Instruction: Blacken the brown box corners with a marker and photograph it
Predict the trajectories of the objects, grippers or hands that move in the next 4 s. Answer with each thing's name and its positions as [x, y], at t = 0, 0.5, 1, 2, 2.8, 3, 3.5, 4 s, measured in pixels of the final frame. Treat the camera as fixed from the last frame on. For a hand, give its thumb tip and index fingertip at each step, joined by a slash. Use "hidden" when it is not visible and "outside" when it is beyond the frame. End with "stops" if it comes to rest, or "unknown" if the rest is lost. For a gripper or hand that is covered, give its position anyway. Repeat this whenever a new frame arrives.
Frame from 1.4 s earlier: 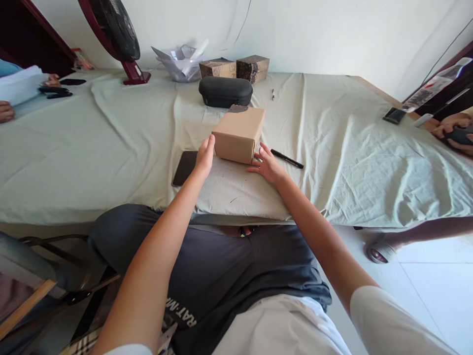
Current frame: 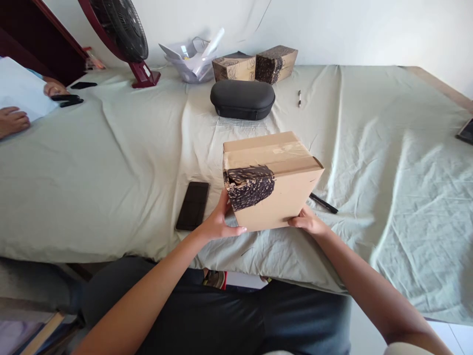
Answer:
brown cardboard box with blackened corner: [270, 181] [266, 181] [266, 180] [261, 180] [266, 179] [273, 176] [278, 166] [267, 168]
left hand: [247, 231]/[240, 184] [245, 228]/[239, 185] [241, 217]/[239, 185] [241, 219]/[237, 185] [236, 205]/[236, 179] [238, 204]/[238, 166] [247, 182]/[247, 164] [234, 187]/[240, 175]
right hand: [286, 222]/[275, 185] [284, 220]/[279, 179] [286, 215]/[283, 175] [287, 205]/[276, 175] [299, 209]/[280, 176] [303, 206]/[284, 172] [315, 199]/[292, 172] [323, 197]/[296, 168]

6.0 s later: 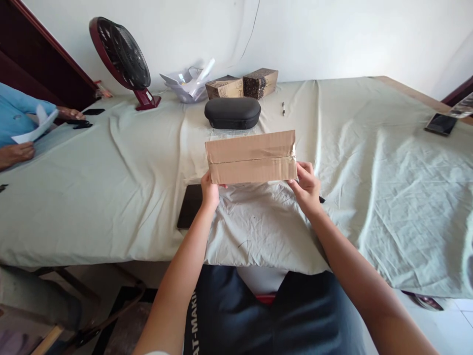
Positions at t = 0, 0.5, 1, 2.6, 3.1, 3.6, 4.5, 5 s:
brown cardboard box with blackened corner: [251, 158] [258, 164] [259, 168] [260, 165] [284, 160] [272, 169] [246, 171] [246, 172]
black marker pen: [322, 199] [322, 199] [322, 199] [322, 199] [322, 199] [322, 199] [322, 199] [288, 177]
left hand: [215, 168]/[220, 175] [216, 176]/[222, 165] [215, 172]/[220, 165] [230, 176]/[239, 179] [246, 206]/[244, 165] [258, 206]/[239, 175] [225, 174]/[210, 148] [214, 176]/[198, 142]
right hand: [286, 180]/[287, 162] [299, 178]/[288, 160] [299, 177]/[291, 156] [284, 170]/[266, 174] [289, 186]/[282, 172] [275, 202]/[273, 177] [286, 176]/[282, 168] [288, 179]/[285, 177]

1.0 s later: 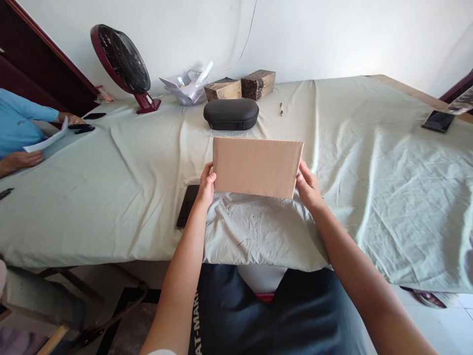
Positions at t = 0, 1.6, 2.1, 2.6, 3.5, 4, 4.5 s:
brown cardboard box with blackened corner: [256, 168] [257, 164] [280, 159] [269, 168] [244, 171] [244, 172] [260, 180]
black marker pen: [310, 194] [310, 194] [310, 194] [310, 194] [310, 194] [288, 177] [329, 212]
left hand: [214, 172]/[218, 165] [229, 176]/[237, 178] [245, 204]/[242, 165] [255, 205]/[236, 174] [224, 173]/[208, 148] [213, 176]/[197, 143] [239, 187]/[222, 148]
right hand: [296, 176]/[288, 155] [281, 169]/[264, 173] [286, 184]/[280, 171] [273, 201]/[271, 176] [284, 175]/[280, 167] [286, 178]/[283, 176] [320, 194]/[309, 191]

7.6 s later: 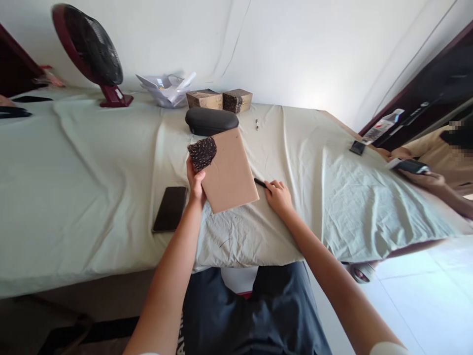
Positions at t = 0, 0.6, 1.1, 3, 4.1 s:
black marker pen: [262, 183] [257, 181] [268, 192] stops
left hand: [203, 170]/[198, 154] [198, 168]/[196, 153] [211, 166]/[209, 162] [188, 201]/[152, 184] [274, 275]/[275, 279]
right hand: [268, 189]/[263, 182] [259, 182]/[258, 179] [242, 191]/[245, 170] [238, 195]/[247, 167] [243, 195]/[247, 166]

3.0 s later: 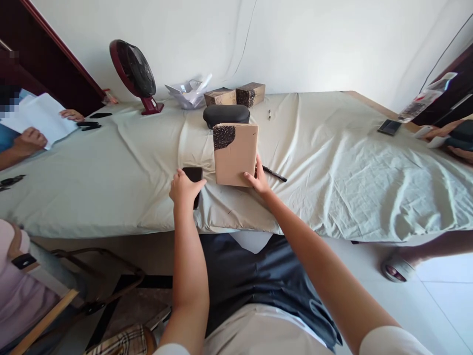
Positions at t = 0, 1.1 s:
left hand: [204, 179]/[177, 166] [281, 249]/[281, 253]

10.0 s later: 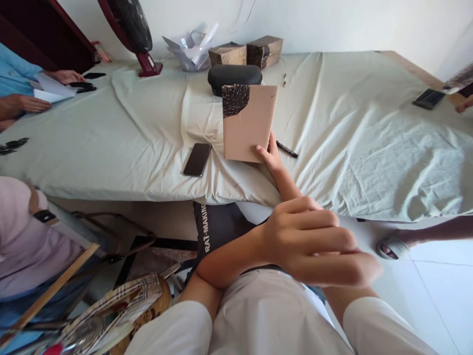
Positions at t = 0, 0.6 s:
left hand: [354, 255]/[338, 255] [282, 332]/[307, 313]

